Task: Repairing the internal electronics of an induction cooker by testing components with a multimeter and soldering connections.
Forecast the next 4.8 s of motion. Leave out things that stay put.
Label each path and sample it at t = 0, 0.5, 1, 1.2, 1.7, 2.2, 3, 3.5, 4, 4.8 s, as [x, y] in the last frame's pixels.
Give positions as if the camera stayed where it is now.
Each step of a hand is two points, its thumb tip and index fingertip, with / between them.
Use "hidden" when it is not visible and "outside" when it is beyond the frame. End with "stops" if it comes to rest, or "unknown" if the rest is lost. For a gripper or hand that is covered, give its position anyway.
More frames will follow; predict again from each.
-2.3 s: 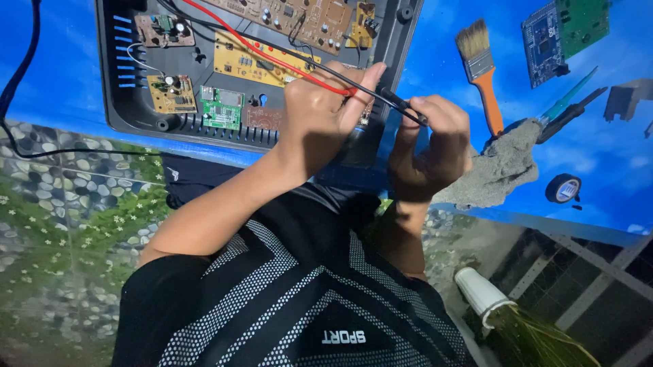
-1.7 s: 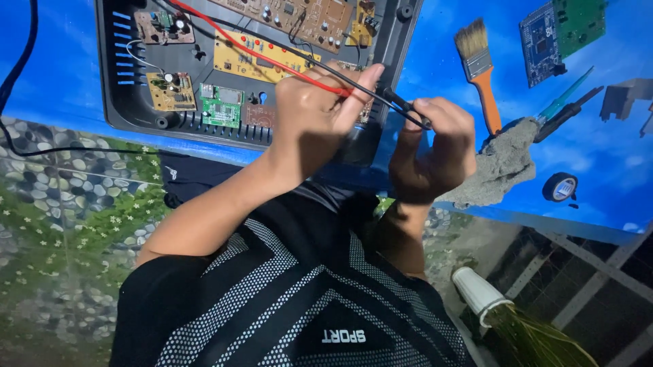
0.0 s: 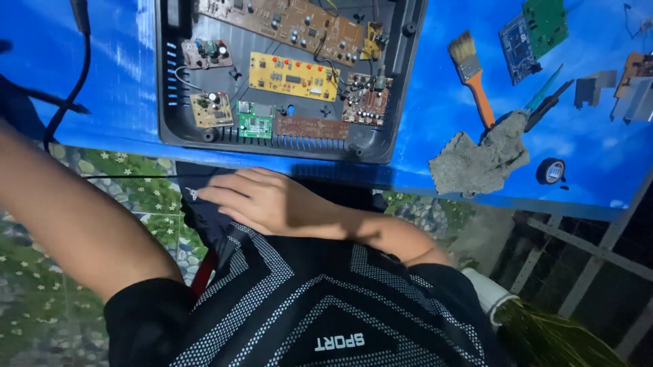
right hand: [223, 206]/[202, 194] [262, 210]/[248, 195] [301, 196]/[290, 179] [343, 189]/[340, 167] [356, 201]/[353, 183] [365, 202]/[358, 183] outside outside outside [489, 108]/[498, 88]

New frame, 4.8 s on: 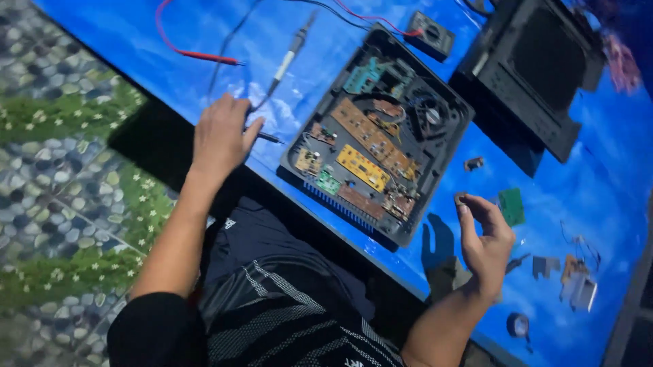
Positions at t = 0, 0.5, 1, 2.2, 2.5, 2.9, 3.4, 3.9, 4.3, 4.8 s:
white and grey soldering iron: [287, 61] [287, 61] [217, 0] [437, 84] [413, 33] outside outside outside stops
left hand: [259, 120]/[245, 108] [236, 107]/[211, 108] [238, 40]/[233, 54] [381, 110]/[379, 124] [303, 131]/[309, 130] [267, 129]/[262, 124] [280, 121]/[266, 97] [277, 123]/[275, 108] [207, 116]/[190, 121] [196, 102]/[208, 101]
right hand: [463, 209]/[466, 199] [459, 228]/[464, 217] [467, 226]/[477, 214] [410, 68]/[458, 29] [402, 8]/outside outside outside/[402, 1] outside outside outside

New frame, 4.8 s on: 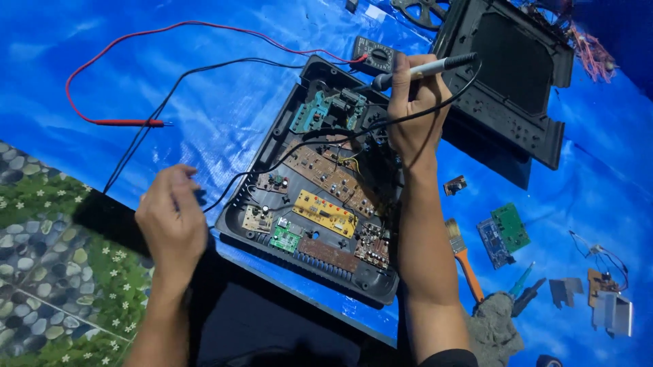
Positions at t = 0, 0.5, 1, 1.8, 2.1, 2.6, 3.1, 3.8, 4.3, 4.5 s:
left hand: [179, 176]/[193, 170] [213, 180]/[221, 177] [290, 96]/[268, 103] [296, 94]/[289, 103] [296, 92]/[289, 105] [304, 97]/[309, 66] [309, 109]/[337, 88] [297, 103]/[353, 92] [295, 106]/[352, 95] [314, 112]/[353, 94]

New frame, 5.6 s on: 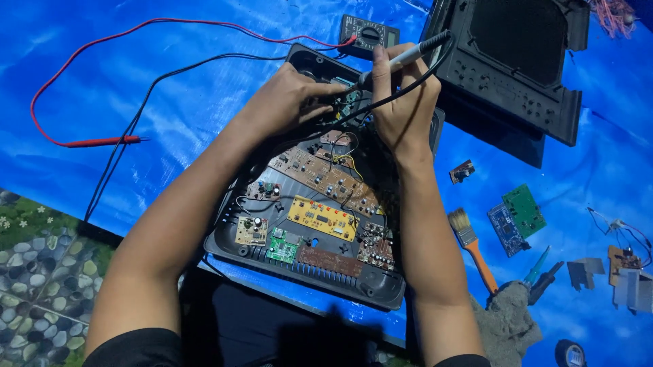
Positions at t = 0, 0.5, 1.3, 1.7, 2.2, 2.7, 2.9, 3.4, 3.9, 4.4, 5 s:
left hand: [327, 110]/[344, 91] [325, 108]/[341, 91] [326, 110]/[339, 89] [322, 111]/[327, 78] [327, 108]/[318, 88] [328, 107]/[317, 89] [327, 108]/[315, 92] [299, 78]/[301, 53] [288, 72]/[285, 42] [289, 77]/[283, 47] [289, 80]/[282, 51]

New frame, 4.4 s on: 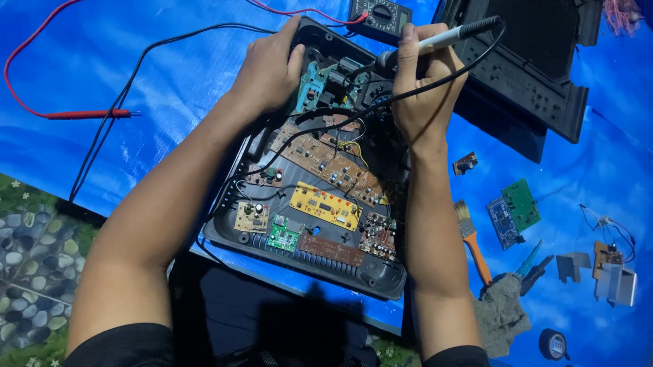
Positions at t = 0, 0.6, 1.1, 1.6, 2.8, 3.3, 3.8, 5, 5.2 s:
white and grey soldering iron: [428, 44] [430, 47] [523, 51] [499, 54] [487, 53] stops
right hand: [408, 32]/[400, 44] [409, 35]/[404, 46] [514, 33]/[504, 50] [484, 42]/[477, 56] [468, 44]/[462, 61] stops

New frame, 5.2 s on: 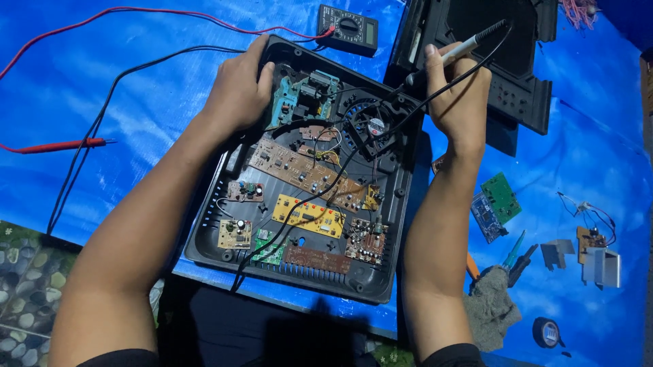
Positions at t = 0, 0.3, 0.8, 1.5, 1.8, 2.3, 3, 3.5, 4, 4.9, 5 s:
white and grey soldering iron: [450, 55] [448, 57] [447, 57] [446, 57] [445, 57] [446, 63] [408, 68] stops
right hand: [432, 48]/[428, 67] [431, 50]/[428, 68] [431, 50]/[427, 67] [427, 51]/[425, 66] [426, 52]/[423, 66] [423, 57]/[420, 69] [383, 72]/[390, 81] [381, 68]/[386, 81] [380, 67]/[385, 80] [390, 57]/[392, 74] [389, 57]/[392, 73]

